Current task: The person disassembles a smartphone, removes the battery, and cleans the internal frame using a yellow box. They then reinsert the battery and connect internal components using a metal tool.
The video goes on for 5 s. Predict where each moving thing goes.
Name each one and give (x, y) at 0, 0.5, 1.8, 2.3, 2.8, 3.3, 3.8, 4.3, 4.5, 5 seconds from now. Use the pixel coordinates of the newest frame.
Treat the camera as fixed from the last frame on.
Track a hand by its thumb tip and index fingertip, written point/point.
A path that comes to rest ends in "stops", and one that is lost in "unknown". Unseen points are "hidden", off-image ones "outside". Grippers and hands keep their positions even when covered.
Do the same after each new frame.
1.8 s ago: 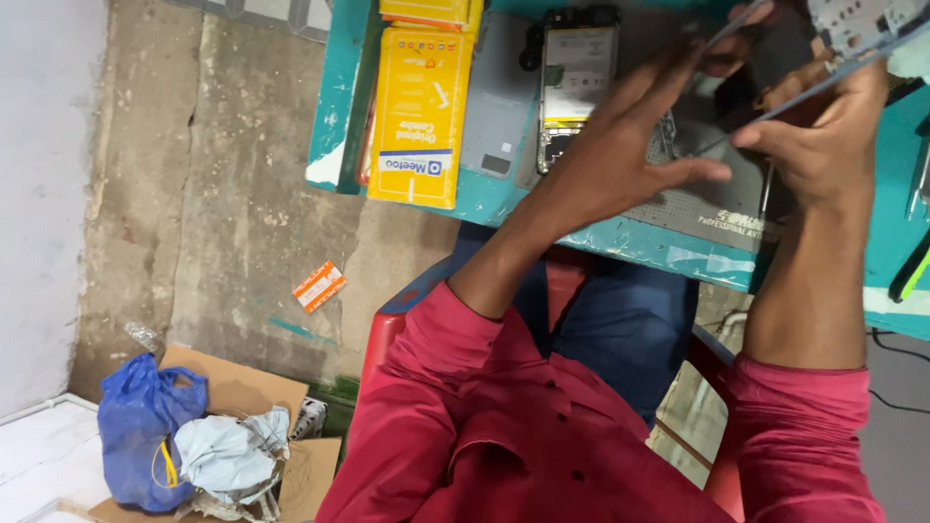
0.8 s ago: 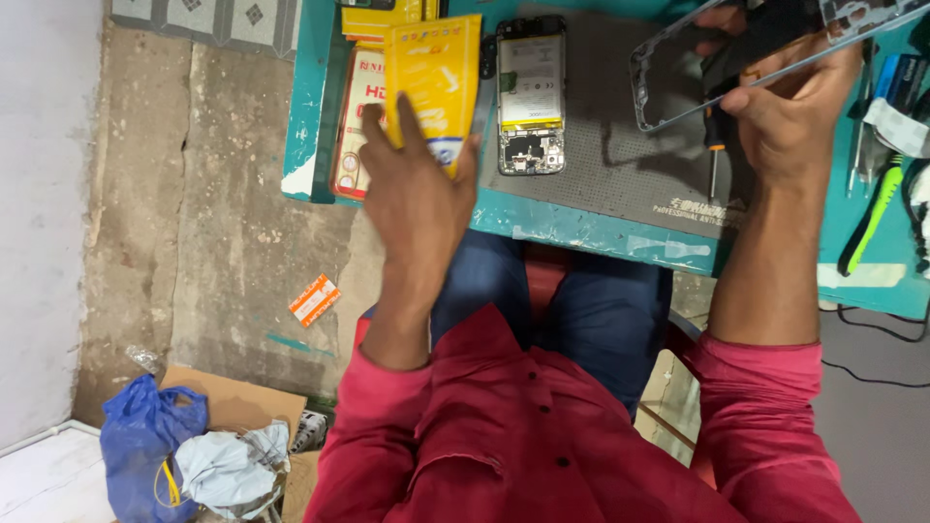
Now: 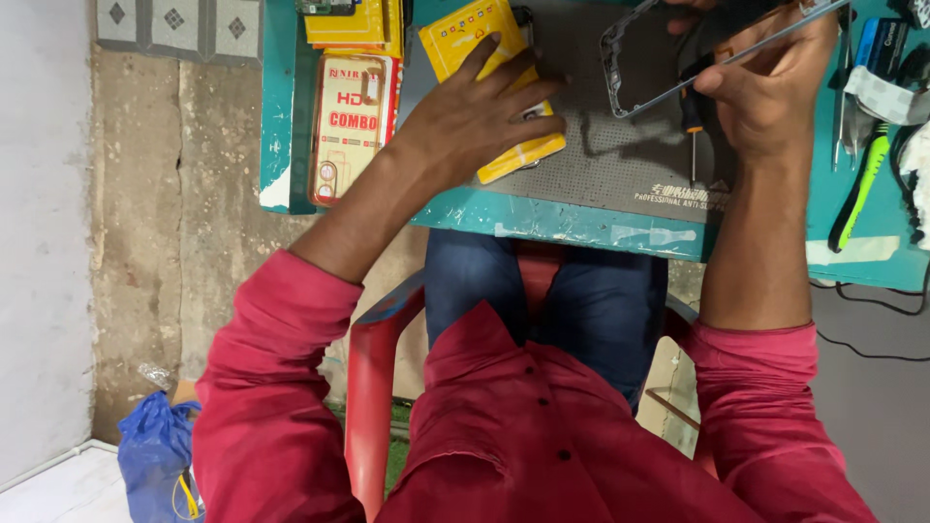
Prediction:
yellow Meetoo padded pouch: (491, 90) (490, 81) (491, 142) (505, 147) (561, 114) (563, 119) (573, 122) (572, 122) (571, 122) (561, 126)
light blue phone mid-frame: (734, 36) (732, 32) (745, 33) (757, 50) (821, 45) (813, 53) (757, 56) (698, 73) (679, 80) (617, 103)
left hand: (489, 135)/(558, 121) (503, 132)/(555, 108) (498, 213)/(518, 113) (515, 220)/(524, 99) (583, 187)/(584, 23) (595, 201)/(583, 27) (610, 201)/(597, 36) (617, 197)/(595, 38) (617, 194)/(593, 38) (603, 192)/(571, 41)
right hand: (690, 75)/outside (700, 66)/outside (677, 93)/(721, 54) (704, 119)/outside (759, 158)/outside (729, 163)/outside (664, 174)/outside (648, 196)/outside (637, 202)/(750, 12) (593, 207)/(617, 78)

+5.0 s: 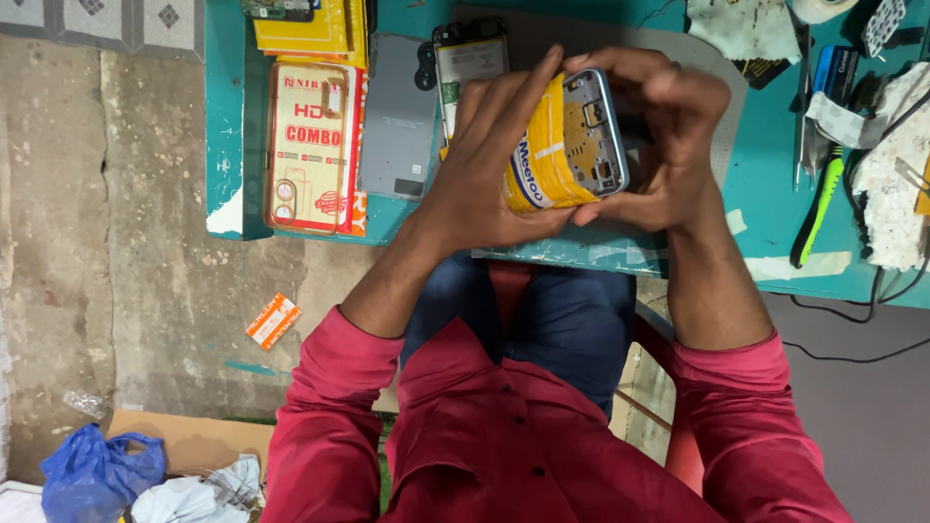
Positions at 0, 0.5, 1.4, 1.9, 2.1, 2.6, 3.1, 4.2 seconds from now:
yellow Meetoo padded pouch: (535, 153) (513, 154) (455, 168) (469, 171) (480, 175) (509, 172) (537, 167) (502, 176)
light blue phone mid-frame: (593, 134) (546, 146) (475, 156) (497, 164) (509, 164) (540, 162) (572, 135) (531, 167)
left hand: (574, 213)/(545, 67) (563, 206)/(511, 63) (504, 219)/(440, 75) (522, 230)/(465, 77) (528, 232)/(476, 80) (551, 235)/(517, 85) (573, 233)/(549, 89) (546, 238)/(501, 101)
right hand: (568, 234)/(595, 113) (605, 220)/(644, 65) (595, 89)/(557, 63) (618, 88)/(590, 77) (614, 94)/(589, 74) (599, 87)/(595, 65) (578, 178)/(585, 152) (640, 35)/(630, 20)

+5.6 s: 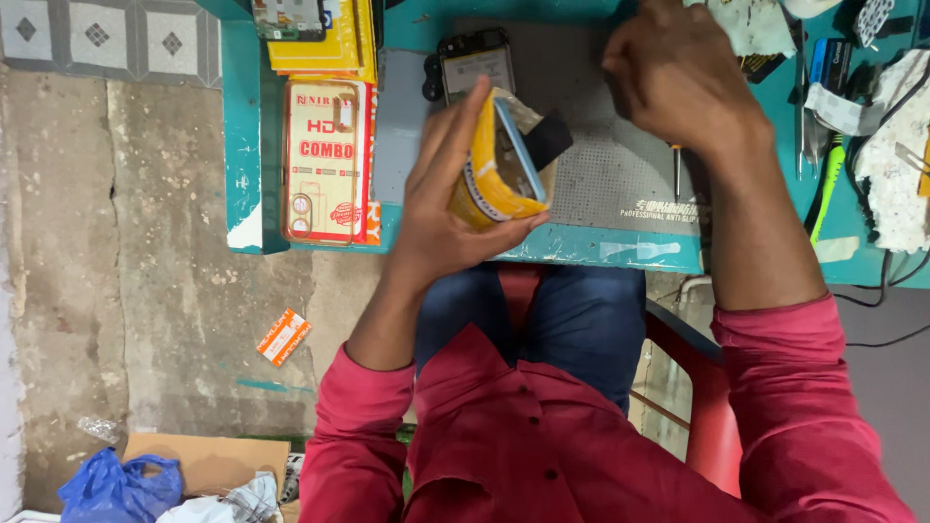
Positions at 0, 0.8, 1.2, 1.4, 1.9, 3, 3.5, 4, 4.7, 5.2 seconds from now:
yellow Meetoo padded pouch: (491, 174) (529, 169) (489, 175) (463, 182) (459, 186) (527, 179) (498, 180) (441, 188) stops
light blue phone mid-frame: (519, 151) (548, 120) (513, 157) (479, 165) (473, 166) (547, 130) (522, 165) (447, 174) (453, 176) (457, 172)
left hand: (544, 214)/(479, 87) (573, 219)/(523, 93) (543, 219)/(472, 101) (518, 223)/(433, 107) (515, 224)/(427, 107) (572, 225)/(523, 100) (551, 227)/(484, 107) (500, 225)/(401, 116) stops
right hand: (616, 63)/(621, 64) (557, 167)/(558, 149) (637, 66)/(626, 50) (630, 77)/(614, 68) (620, 71)/(625, 73) (560, 181)/(547, 157) (631, 71)/(634, 63) (616, 80)/(614, 80) (594, 80)/(603, 81) (586, 76)/(595, 75)

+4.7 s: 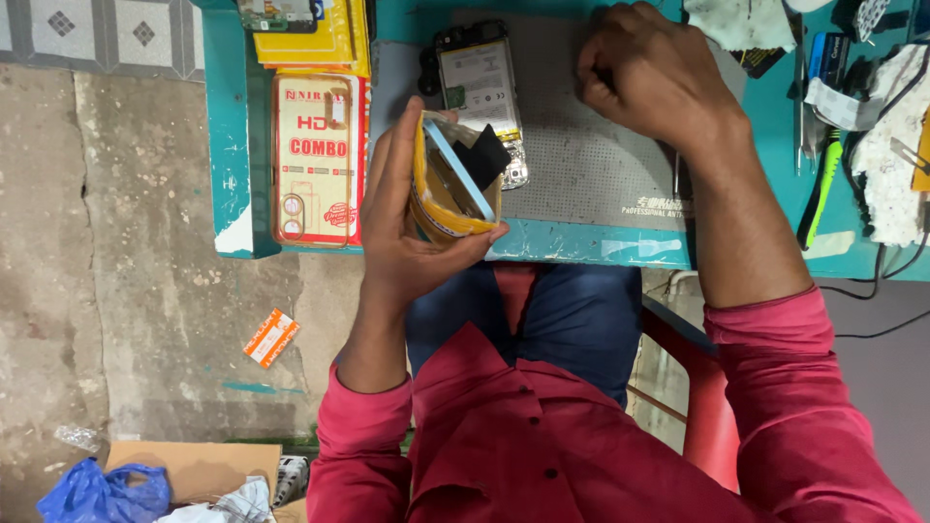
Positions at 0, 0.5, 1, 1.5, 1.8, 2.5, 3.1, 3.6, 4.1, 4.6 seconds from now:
yellow Meetoo padded pouch: (449, 186) (452, 184) (492, 186) (524, 195) (528, 196) (533, 209) (313, 130) (309, 134) (314, 150) (319, 147)
light blue phone mid-frame: (458, 171) (462, 167) (518, 167) (545, 149) (552, 152) (554, 190) hidden hidden hidden hidden
left hand: (506, 227)/(408, 113) (510, 225)/(413, 108) (546, 236)/(474, 115) (565, 243)/(523, 125) (565, 248)/(523, 127) (587, 243)/(477, 136) (336, 232)/(280, 201) (359, 239)/(304, 211) (371, 242)/(321, 218) (361, 233)/(318, 216)

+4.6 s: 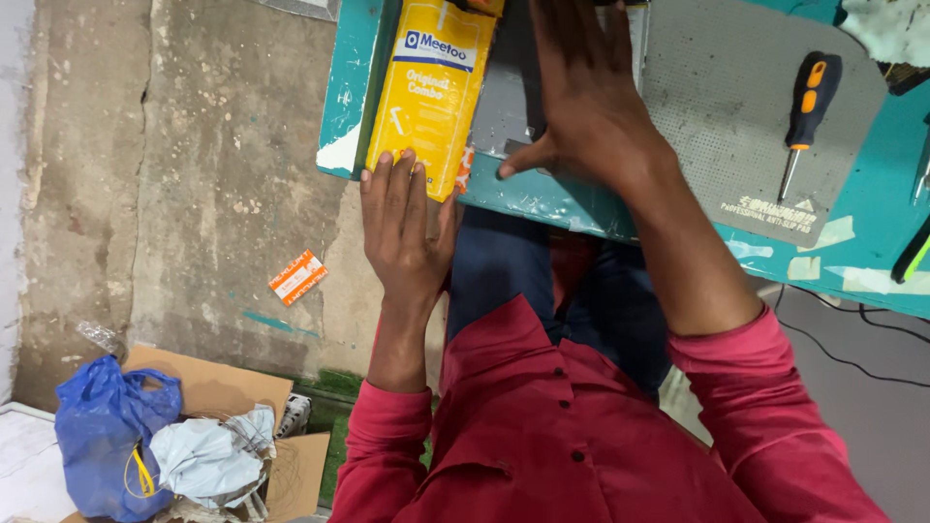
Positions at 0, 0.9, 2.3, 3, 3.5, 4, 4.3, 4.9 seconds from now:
yellow Meetoo padded pouch: (430, 96) (431, 186) stops
gray phone back cover: (509, 87) (539, 81) (454, 94) stops
opened smartphone with exposed battery: (634, 51) (634, 51) (634, 51) (685, 77) (720, 60) (735, 42) (687, 76) (696, 115)
left hand: (449, 193)/(418, 165) (447, 189)/(425, 161) (642, 158)/(585, 90) (687, 120)/(636, 76) (727, 112)/outside (673, 99)/(677, 16) (596, 68)/(696, 54) (624, 84)/(715, 93)
right hand: (504, 173)/outside (553, 145)/(553, 126) (760, 60)/(769, 29) (731, 44)/(722, 33) (722, 101)/(709, 70) (736, 116)/(763, 82) (655, 168)/(678, 126) (700, 123)/(749, 84)

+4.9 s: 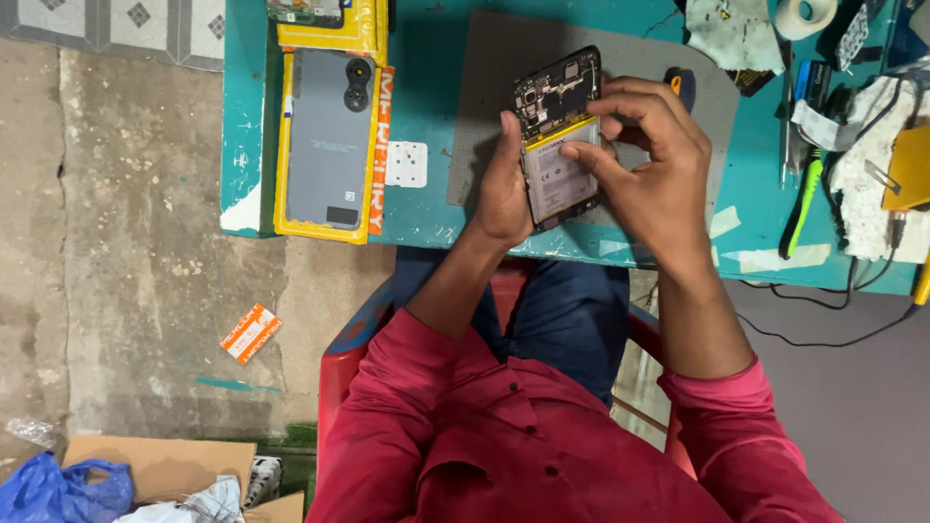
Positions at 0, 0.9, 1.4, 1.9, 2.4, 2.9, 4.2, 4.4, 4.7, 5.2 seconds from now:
right hand: (565, 147)/(595, 107) (579, 128)/(598, 102) (575, 128)/(597, 103) (579, 120)/(595, 106) (573, 157)/(602, 141) (556, 168)/(603, 158) (586, 174)/(604, 178) (585, 175)/(605, 180) (584, 176)/(605, 181) (568, 174)/(607, 167)

